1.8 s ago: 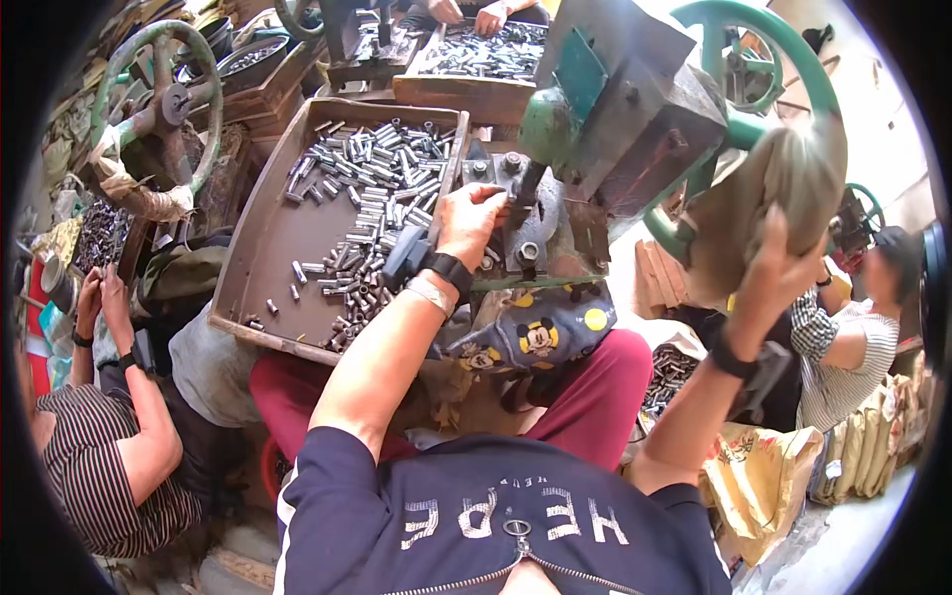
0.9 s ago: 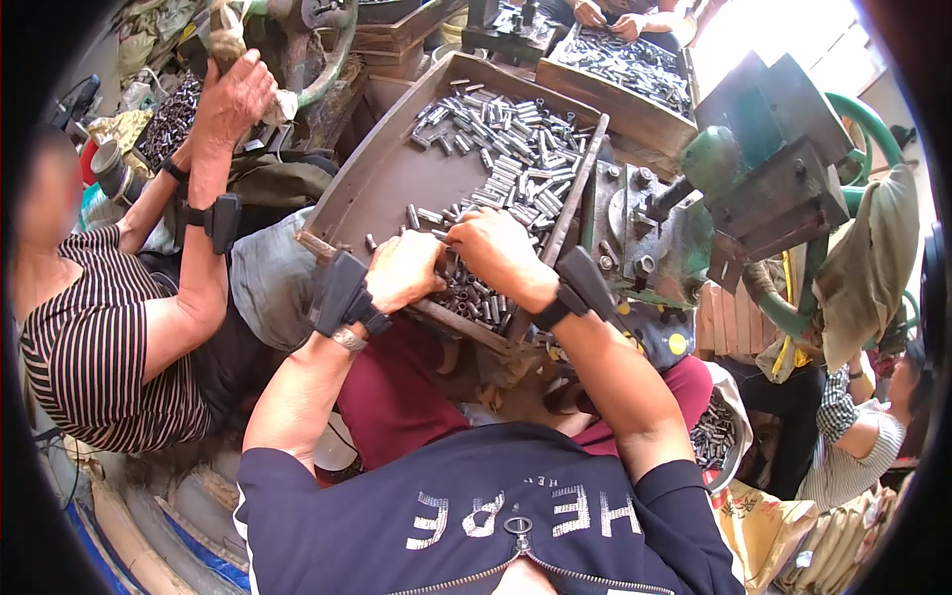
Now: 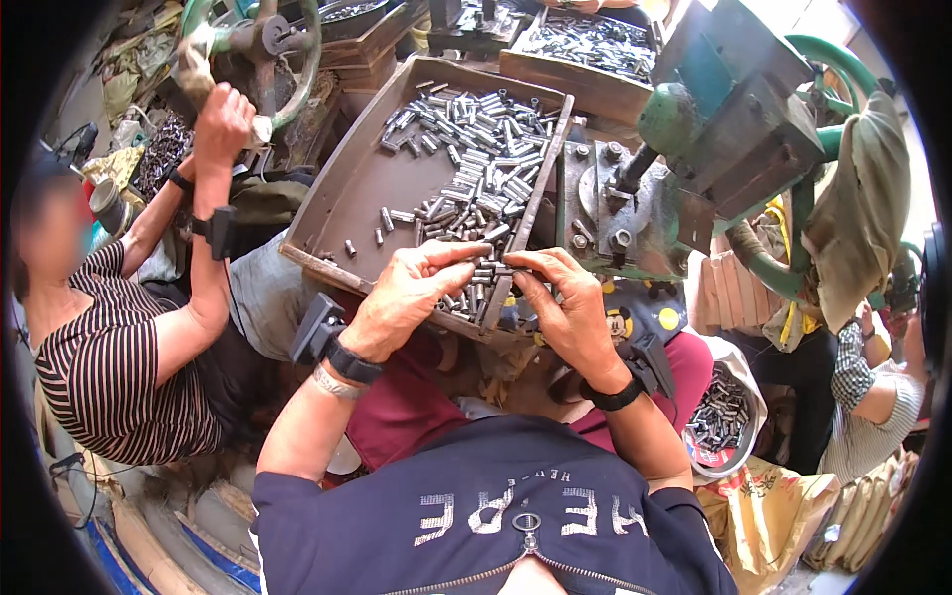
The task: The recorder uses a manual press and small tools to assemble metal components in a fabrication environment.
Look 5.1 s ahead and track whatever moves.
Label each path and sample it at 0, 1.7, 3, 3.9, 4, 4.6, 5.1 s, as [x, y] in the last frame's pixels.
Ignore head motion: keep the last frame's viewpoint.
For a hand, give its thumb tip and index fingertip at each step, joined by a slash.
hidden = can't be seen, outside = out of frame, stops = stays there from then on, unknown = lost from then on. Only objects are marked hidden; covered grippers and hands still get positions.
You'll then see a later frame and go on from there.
left hand: [473, 273]/[483, 250] [422, 257]/[428, 241] [443, 246]/[436, 239] [427, 226]/[419, 225] [428, 226]/[420, 225] [428, 225]/[418, 224] [428, 232]/[424, 230]
right hand: [521, 278]/[512, 259] [480, 247]/[473, 227] [509, 231]/[504, 219] [503, 212]/[503, 209] [502, 212]/[500, 205] [489, 246]/[489, 230] [482, 233]/[473, 220]

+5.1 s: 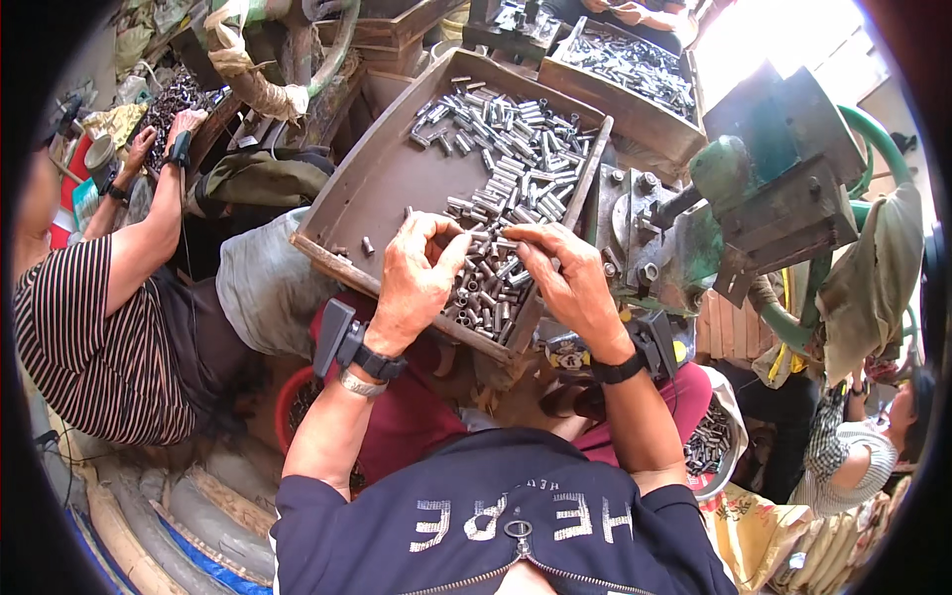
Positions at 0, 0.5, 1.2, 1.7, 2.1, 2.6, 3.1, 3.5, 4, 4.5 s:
small steel tube assembly: [504, 238] [543, 279] [582, 304] [610, 221] [628, 217] [624, 212] [626, 209] [616, 215] hidden hidden
left hand: [463, 239]/[458, 237] [523, 281]/[513, 276] [565, 308]/[562, 287] [600, 216]/[596, 216] [624, 209]/[618, 214] [617, 211]/[611, 210] [631, 208]/[624, 196] [606, 211]/[604, 202] [337, 401]/[338, 393] [385, 482]/[396, 483]
right hand: [523, 249]/[513, 235] [575, 281]/[555, 275] [606, 312]/[586, 306] [832, 343]/[864, 350] [889, 255]/[892, 253] [829, 325]/[849, 328] [876, 292]/[884, 291] [855, 311]/[868, 307] [687, 387]/[713, 360] [552, 410]/[544, 402]

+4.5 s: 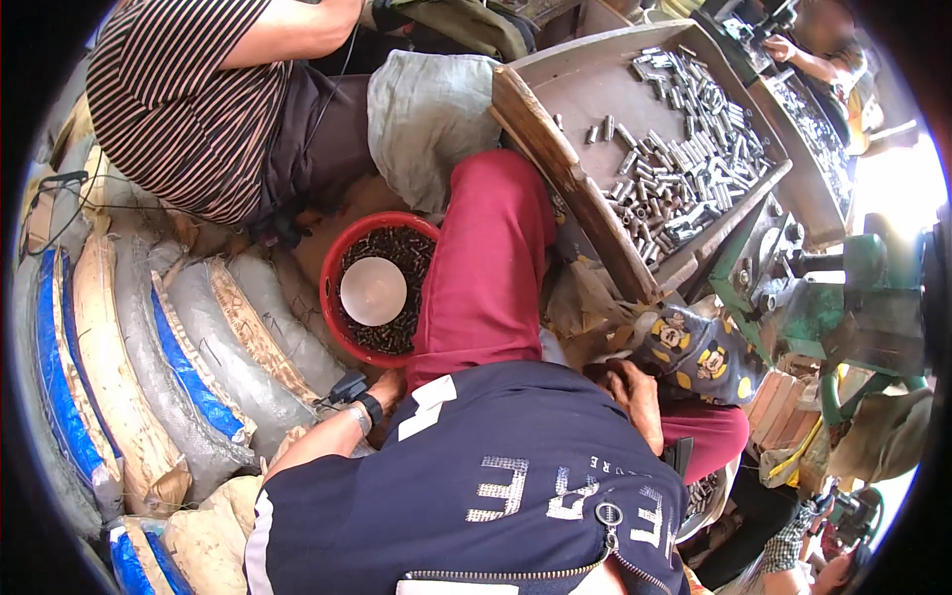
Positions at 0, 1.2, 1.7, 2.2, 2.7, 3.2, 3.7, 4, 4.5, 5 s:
left hand: [406, 361]/[413, 367] [406, 345]/[407, 344] [382, 381]/[384, 377] [356, 408]/[353, 394] [597, 179]/[565, 176] [651, 104]/[653, 126] [662, 329]/[657, 324] [647, 319]/[653, 304] [651, 177]/[658, 164] [630, 210]/[644, 190]
right hand: [614, 376]/[611, 364] [604, 373]/[608, 359] [653, 381]/[651, 359] [646, 399]/[641, 378] [655, 430]/[659, 409] [655, 458]/[659, 446] [657, 426]/[662, 416] [687, 356]/[688, 353] [757, 296]/[753, 284] [667, 231]/[668, 224]

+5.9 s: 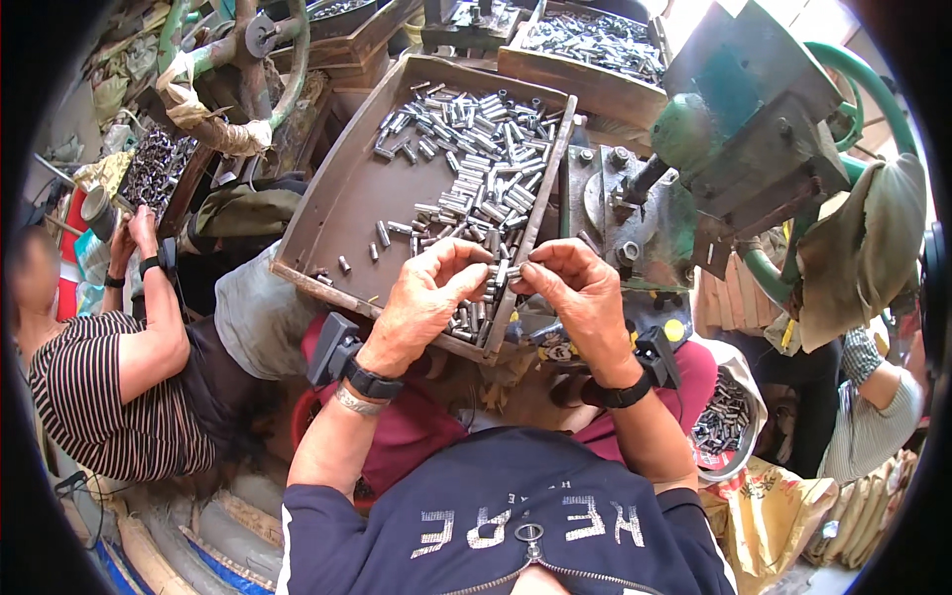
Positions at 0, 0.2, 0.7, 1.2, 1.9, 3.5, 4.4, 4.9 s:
small steel tube assembly: hidden hidden hidden hidden hidden [526, 273] [529, 282] [593, 265]
short steel sleeve: [516, 272] [510, 274] [512, 298] hidden hidden hidden hidden hidden
left hand: [482, 268]/[489, 259] [485, 274]/[492, 265] [499, 299]/[499, 289] [416, 218]/[419, 206] [464, 250]/[461, 247] [486, 272]/[495, 262] [509, 276]/[519, 273] [578, 262]/[578, 256]
right hand: [529, 270]/[530, 257] [531, 273]/[532, 261] [535, 291]/[535, 296] [498, 230]/[510, 219] [507, 218]/[511, 212] [547, 284]/[549, 258] [552, 302]/[553, 281] [616, 291]/[626, 260]

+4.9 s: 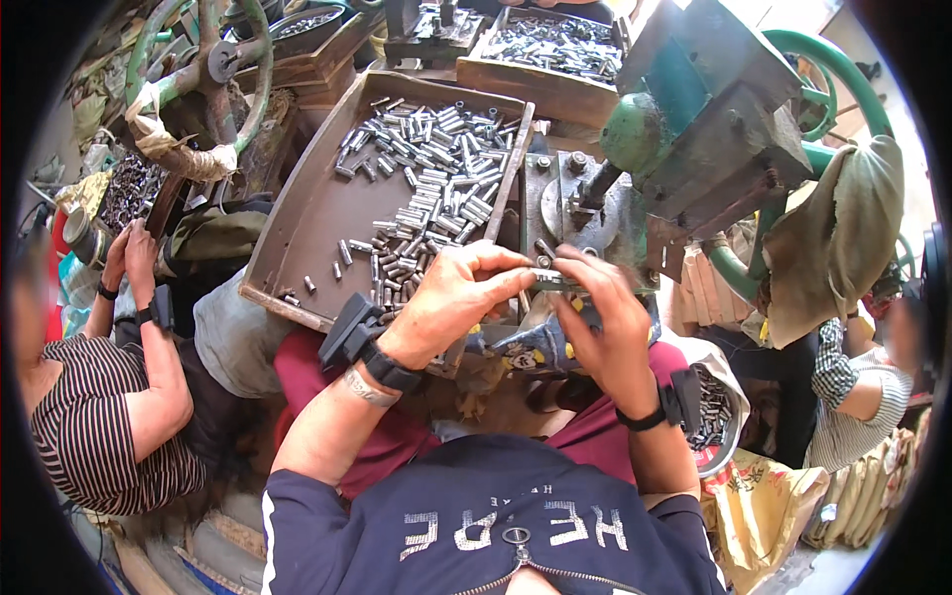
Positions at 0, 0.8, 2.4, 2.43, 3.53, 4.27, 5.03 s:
small steel tube assembly: [546, 275] [569, 199] hidden hidden hidden hidden hidden
short steel sleeve: hidden hidden hidden hidden [466, 315] [488, 292] [469, 288]
left hand: [531, 273]/[533, 267] [571, 197]/[568, 205] [373, 278]/[355, 266] [379, 278]/[366, 266] [401, 297]/[397, 281] [454, 280]/[463, 272] [447, 283]/[455, 271]
right hand: [571, 300]/[578, 269] [835, 262]/[856, 266] [377, 250]/[373, 241] [379, 250]/[374, 241] [486, 328]/[477, 307] [509, 306]/[504, 282] [487, 301]/[478, 270]

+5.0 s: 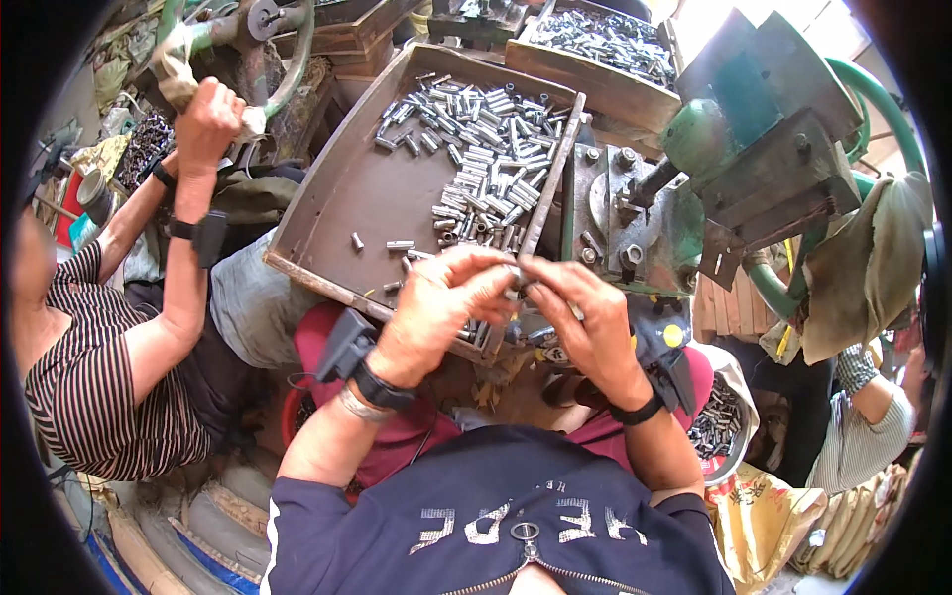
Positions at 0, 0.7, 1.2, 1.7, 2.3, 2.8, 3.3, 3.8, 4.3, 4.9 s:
small steel tube assembly: hidden hidden hidden [522, 289] [544, 275] [586, 267] [610, 197] [607, 193] [610, 188] hidden
left hand: [499, 266]/[506, 255] [442, 279]/[439, 259] [449, 280]/[446, 261] [464, 271]/[456, 263] [525, 268]/[526, 265] [578, 272]/[577, 262] [604, 193]/[598, 204] [608, 189]/[598, 186] [616, 193]/[613, 184] [446, 225]/[426, 216]
right hand: [538, 289]/[533, 256] [476, 259]/[468, 257] [489, 256]/[488, 242] [536, 302]/[534, 281] [560, 299]/[560, 274] [599, 286]/[602, 261] [895, 232]/[896, 232] [861, 284]/[877, 282] [852, 290]/[869, 292] [545, 217]/[541, 184]

